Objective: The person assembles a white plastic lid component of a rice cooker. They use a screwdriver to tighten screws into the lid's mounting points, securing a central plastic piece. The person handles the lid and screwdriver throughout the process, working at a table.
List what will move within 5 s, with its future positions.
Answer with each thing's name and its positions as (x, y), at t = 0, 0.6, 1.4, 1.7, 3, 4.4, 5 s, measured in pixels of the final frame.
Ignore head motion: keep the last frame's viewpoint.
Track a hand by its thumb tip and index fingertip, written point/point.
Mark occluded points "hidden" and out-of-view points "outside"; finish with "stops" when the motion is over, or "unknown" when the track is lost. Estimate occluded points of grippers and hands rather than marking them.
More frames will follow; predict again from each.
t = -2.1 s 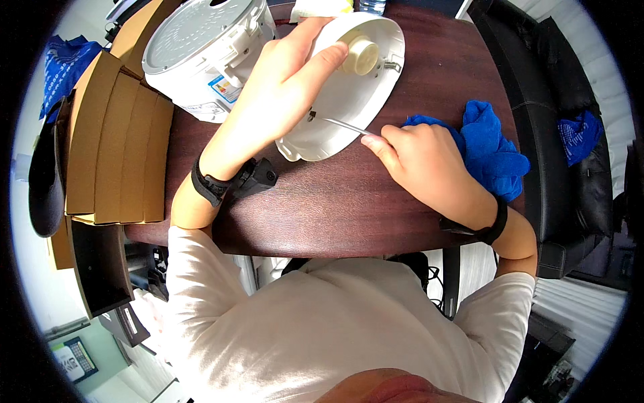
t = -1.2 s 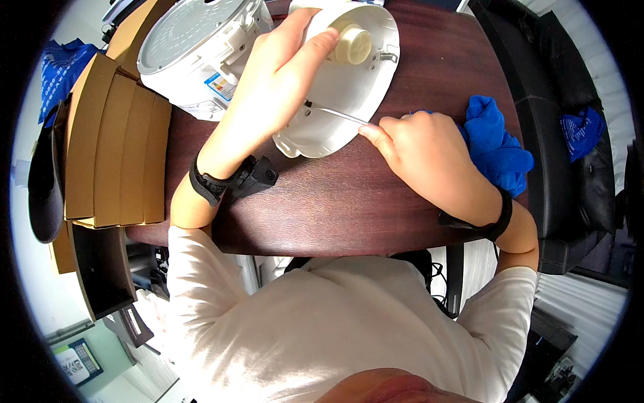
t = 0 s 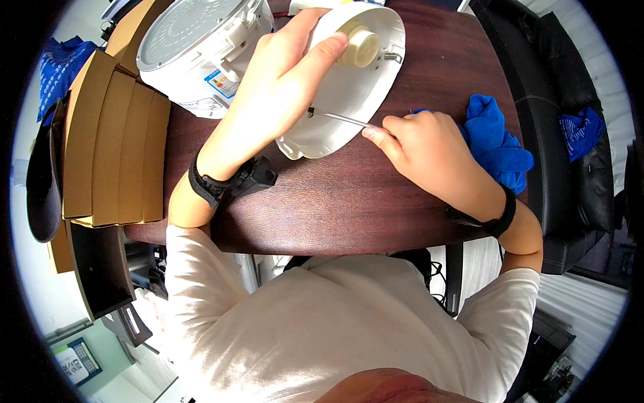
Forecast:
screwdriver with grey and white handle: (367, 126) (366, 124) (365, 127) (360, 127) (368, 123) (366, 109) (374, 104)
left hand: (345, 35)/(347, 22) (343, 34)/(345, 21) (345, 36)/(343, 21) (343, 32)/(345, 21) (340, 37)/(338, 20) (335, 28)/(339, 20) (324, 23)/(329, 14)
right hand: (369, 135)/(395, 143) (368, 134)/(393, 146) (366, 137)/(388, 147) (360, 136)/(380, 154) (372, 132)/(396, 136) (370, 115)/(393, 126) (377, 113)/(407, 126)

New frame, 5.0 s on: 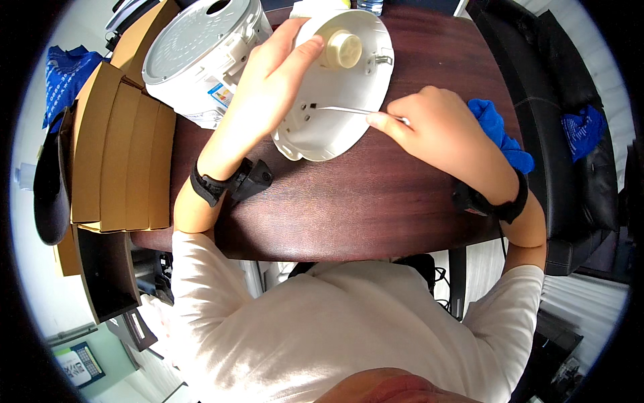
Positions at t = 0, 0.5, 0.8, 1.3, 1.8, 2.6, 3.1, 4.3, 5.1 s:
white plastic rice cooker lid: (334, 88) (336, 89) (338, 89) (336, 88) (337, 90) (339, 91) (339, 90) (326, 71) (316, 96)
screwdriver with grey and white handle: (370, 113) (362, 131) (364, 133) (355, 137) (365, 180) (363, 138) (364, 138) (357, 152) (359, 136)
left hand: (318, 37)/(324, 27) (327, 41)/(331, 26) (332, 40)/(336, 26) (326, 38)/(332, 28) (327, 45)/(326, 31) (332, 44)/(330, 30) (330, 44)/(330, 30) (320, 25)/(318, 15) (310, 31)/(313, 26)
right hand: (373, 122)/(404, 134) (366, 139)/(391, 146) (366, 140)/(393, 150) (355, 143)/(383, 167) (351, 165)/(377, 205) (365, 145)/(391, 162) (366, 145)/(391, 162) (341, 129)/(368, 168) (355, 143)/(386, 147)

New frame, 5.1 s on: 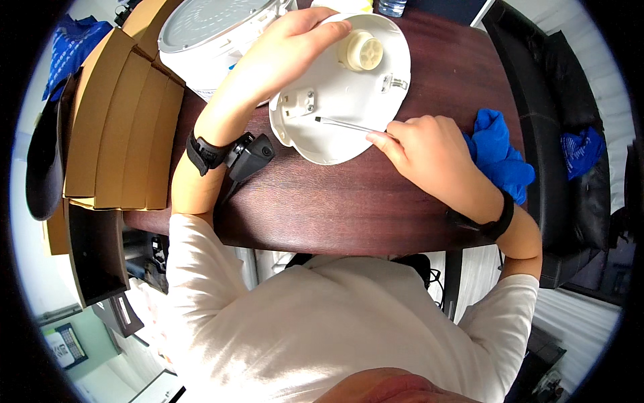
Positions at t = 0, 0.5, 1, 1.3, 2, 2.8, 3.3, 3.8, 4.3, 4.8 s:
screwdriver with grey and white handle: (376, 132) (375, 117) (365, 102) (367, 122) (367, 130) (365, 131) (367, 136) (367, 136) (377, 138) (374, 134)
left hand: (346, 23)/(343, 20) (352, 26)/(349, 24) (350, 25)/(349, 25) (358, 30)/(355, 26) (357, 38)/(356, 32) (361, 36)/(356, 32) (361, 35)/(357, 30) (361, 36)/(355, 27) (356, 33)/(354, 30) unknown
right hand: (372, 139)/(400, 146) (372, 124)/(407, 129) (366, 105)/(404, 100) (371, 128)/(401, 137) (367, 132)/(401, 149) (364, 133)/(400, 158) (359, 135)/(396, 166) (359, 135)/(394, 166) (373, 143)/(397, 163) (370, 141)/(402, 152)

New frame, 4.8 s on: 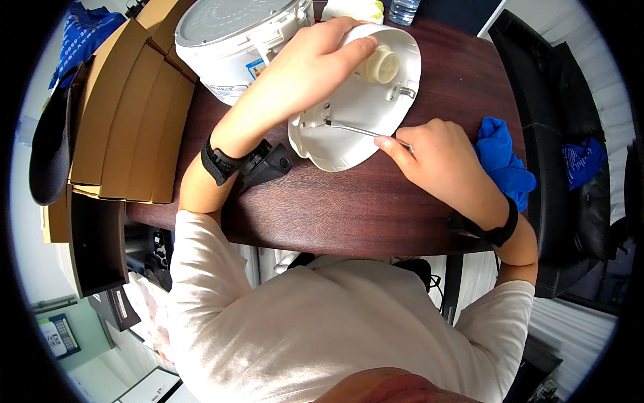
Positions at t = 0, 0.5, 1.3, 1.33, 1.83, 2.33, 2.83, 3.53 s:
white plastic rice cooker lid: (355, 98) (355, 99) (358, 100) (357, 99) (359, 100) (357, 99) (363, 97) (389, 129)
screwdriver with grey and white handle: (383, 137) (377, 134) (372, 146) (372, 146) (383, 160) (382, 162) (434, 128) (458, 127)
right hand: (380, 143)/(410, 156) (381, 137)/(409, 154) (370, 146)/(400, 179) (370, 147)/(398, 180) (370, 147)/(405, 187) (366, 149)/(395, 189) (437, 100)/(425, 146) (472, 98)/(455, 123)

